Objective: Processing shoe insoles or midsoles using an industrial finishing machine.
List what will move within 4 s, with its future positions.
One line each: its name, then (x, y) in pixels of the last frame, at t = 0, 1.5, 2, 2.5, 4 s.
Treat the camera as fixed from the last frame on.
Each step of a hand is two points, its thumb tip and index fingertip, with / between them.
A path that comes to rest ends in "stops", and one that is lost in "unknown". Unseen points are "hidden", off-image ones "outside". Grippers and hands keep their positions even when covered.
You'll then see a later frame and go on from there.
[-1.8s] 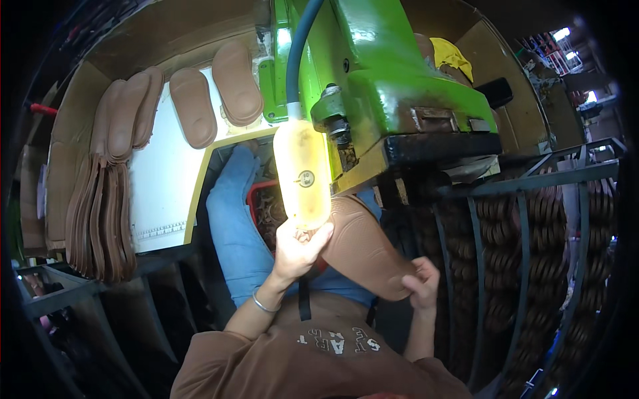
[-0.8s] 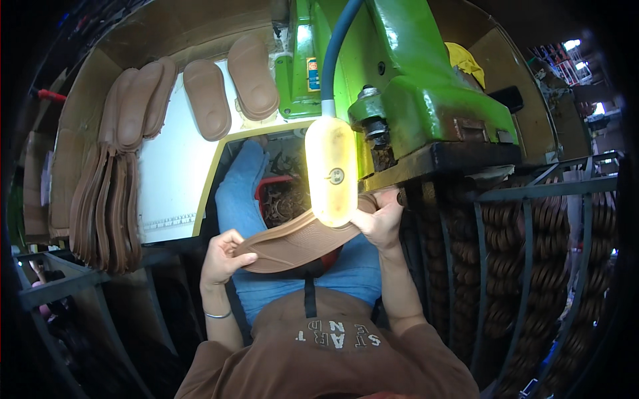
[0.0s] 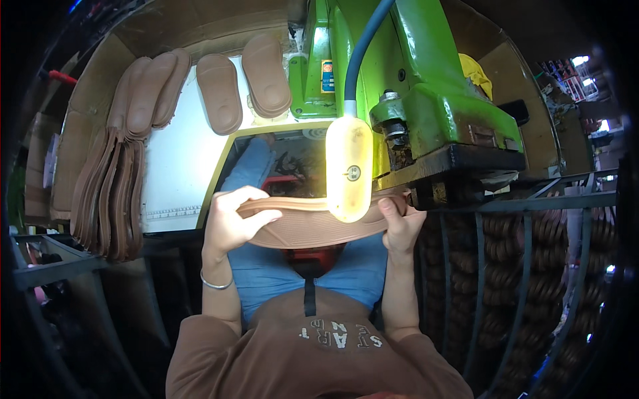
brown insole: (319, 223) (357, 245) (377, 219) (302, 233) (258, 68)
left hand: (277, 213)/(267, 201) (346, 224)/(344, 209) (319, 215)/(316, 201) (252, 261)/(243, 253) (266, 92)/(269, 99)
right hand: (380, 200)/(393, 175) (354, 289)/(353, 276) (431, 215)/(437, 207) (344, 208)/(359, 176) (343, 211)/(343, 208)

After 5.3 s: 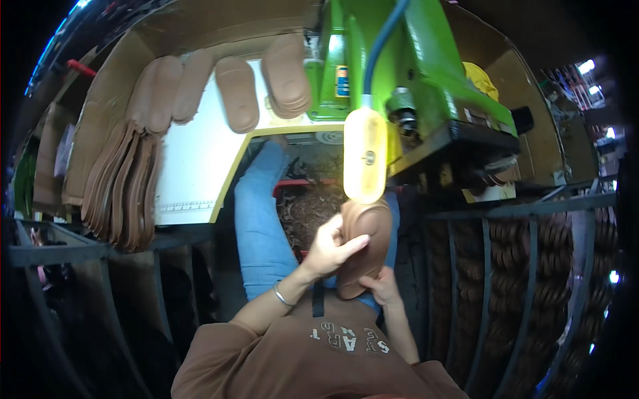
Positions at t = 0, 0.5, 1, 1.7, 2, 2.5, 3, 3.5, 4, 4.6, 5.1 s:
brown insole: (361, 249) (370, 249) (406, 227) (335, 231) (335, 240) (369, 253) (373, 234) (373, 236) (349, 249) (402, 244) (400, 223)
left hand: (368, 241)/(363, 208) (374, 220)/(371, 209) (369, 212)/(368, 206) (274, 228)/(275, 219) (311, 254)/(311, 235) (359, 223)/(357, 207) (378, 224)/(372, 210) (374, 215)/(368, 201) (357, 219)/(353, 206) (369, 225)/(369, 208) (368, 217)/(368, 208)
right hand: (360, 281)/(360, 263) (354, 294)/(353, 281) (454, 236)/(460, 226) (401, 217)/(407, 194) (368, 205)/(377, 185) (373, 298)/(377, 285) (386, 268)/(392, 247) (421, 209)/(427, 194) (375, 214)/(382, 193) (438, 286)/(442, 275) (448, 235)/(450, 226)

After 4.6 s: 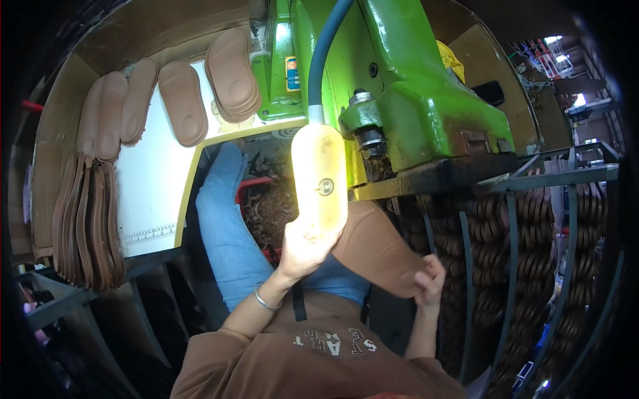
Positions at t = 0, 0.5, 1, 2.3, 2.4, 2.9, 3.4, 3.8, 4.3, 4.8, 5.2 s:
brown insole: (374, 249) (371, 226) (356, 254) (298, 224) (289, 229) (316, 240) (308, 242) (300, 228) (318, 225) (335, 242) (485, 173)
left hand: (336, 229)/(333, 211) (334, 222)/(333, 212) (333, 211)/(336, 206) (241, 217)/(235, 202) (228, 224)/(222, 211) (274, 263)/(268, 259) (248, 221)/(249, 207) (248, 215)/(254, 209) (269, 209)/(274, 206) (280, 193)/(296, 195) (237, 198)/(249, 199)
right hand: (418, 275)/(420, 264) (421, 222)/(423, 212) (388, 283)/(389, 266) (384, 197)/(385, 180) (360, 204)/(366, 187) (354, 219)/(367, 200) (385, 219)/(380, 201) (371, 210)/(356, 215) (383, 218)/(370, 226) (381, 262)/(370, 251) (459, 225)/(466, 206)

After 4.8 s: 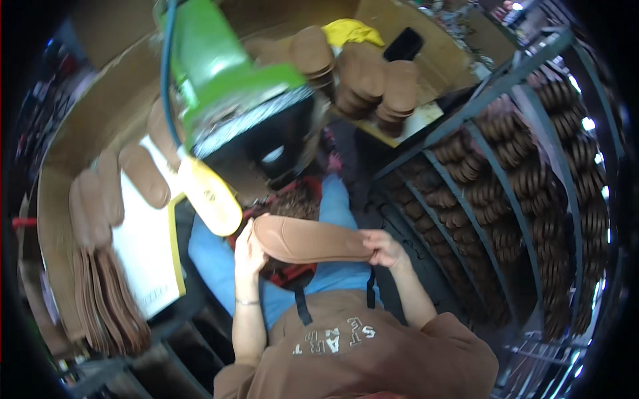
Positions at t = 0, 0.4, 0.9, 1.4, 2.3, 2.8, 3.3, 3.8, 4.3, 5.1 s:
brown insole: (312, 240) (406, 113) (342, 212) (168, 158) (162, 129) stops
brown insole: (110, 188) (110, 188) (110, 188) (110, 188) (155, 288) (302, 258) (311, 236) (329, 231) (305, 212) (270, 261)
left hand: (250, 218)/(265, 214) (218, 237)/(230, 234) (231, 256)/(235, 248) (175, 260)/(173, 250) (184, 315)/(162, 321) (229, 234)/(248, 222) (303, 206)/(300, 205) (298, 220)/(294, 208) (274, 228)/(266, 212) (261, 307)/(256, 294)
right hand: (367, 242)/(355, 237) (414, 174)/(415, 153) (398, 235)/(385, 211) (206, 186)/(205, 166) (230, 232)/(221, 236) (340, 262)/(334, 241) (320, 287)/(314, 271) (380, 252)/(375, 229) (367, 152)/(363, 135) (281, 211)/(275, 190)

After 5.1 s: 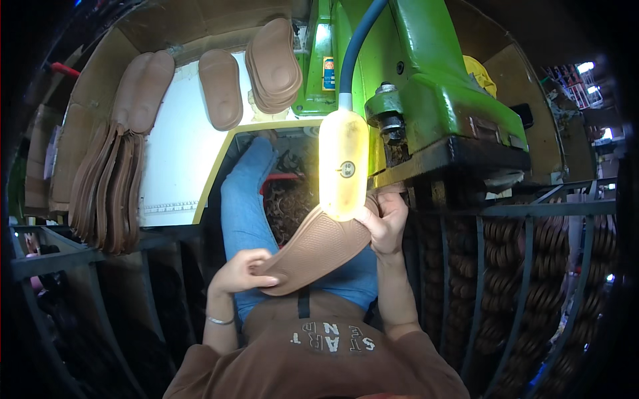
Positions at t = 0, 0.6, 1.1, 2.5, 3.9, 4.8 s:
brown insole: (318, 247) (361, 258) (376, 233) (388, 230) (357, 254) (315, 212)
left hand: (274, 281)/(276, 265) (356, 223)/(357, 212) (332, 225)/(331, 205) (337, 217)/(337, 204) (340, 235)/(338, 218) (248, 198)/(247, 185)
right hand: (355, 207)/(358, 184) (359, 304)/(359, 292) (438, 237)/(440, 228) (451, 242)/(447, 231) (359, 216)/(365, 208) (396, 217)/(402, 206)

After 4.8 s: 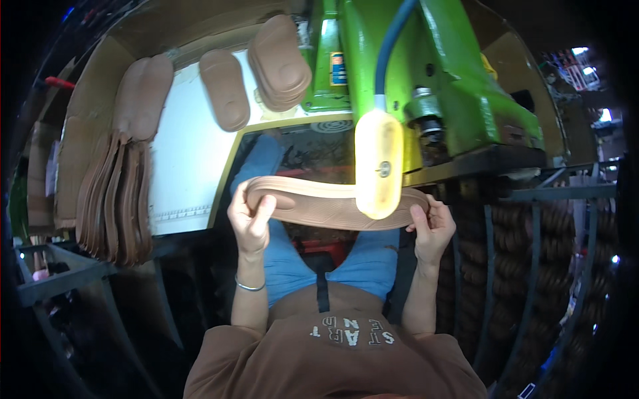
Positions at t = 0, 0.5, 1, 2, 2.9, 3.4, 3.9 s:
brown insole: (334, 204) (271, 216) (234, 84) (232, 77) stops
brown insole: (151, 97) (151, 97) (151, 97) (299, 242) (356, 221) (374, 234) (413, 234)
left hand: (269, 195)/(266, 181) (213, 250)/(216, 240) (228, 111)/(232, 116) (266, 278)/(258, 222) (314, 210)/(308, 186) (400, 201)/(375, 207) (378, 213)/(374, 200)
right hand: (415, 206)/(420, 195) (325, 203)/(328, 189) (316, 210)/(315, 203) (359, 208)/(343, 194) (394, 244)/(395, 235) (351, 276)/(352, 259) (437, 256)/(442, 244)

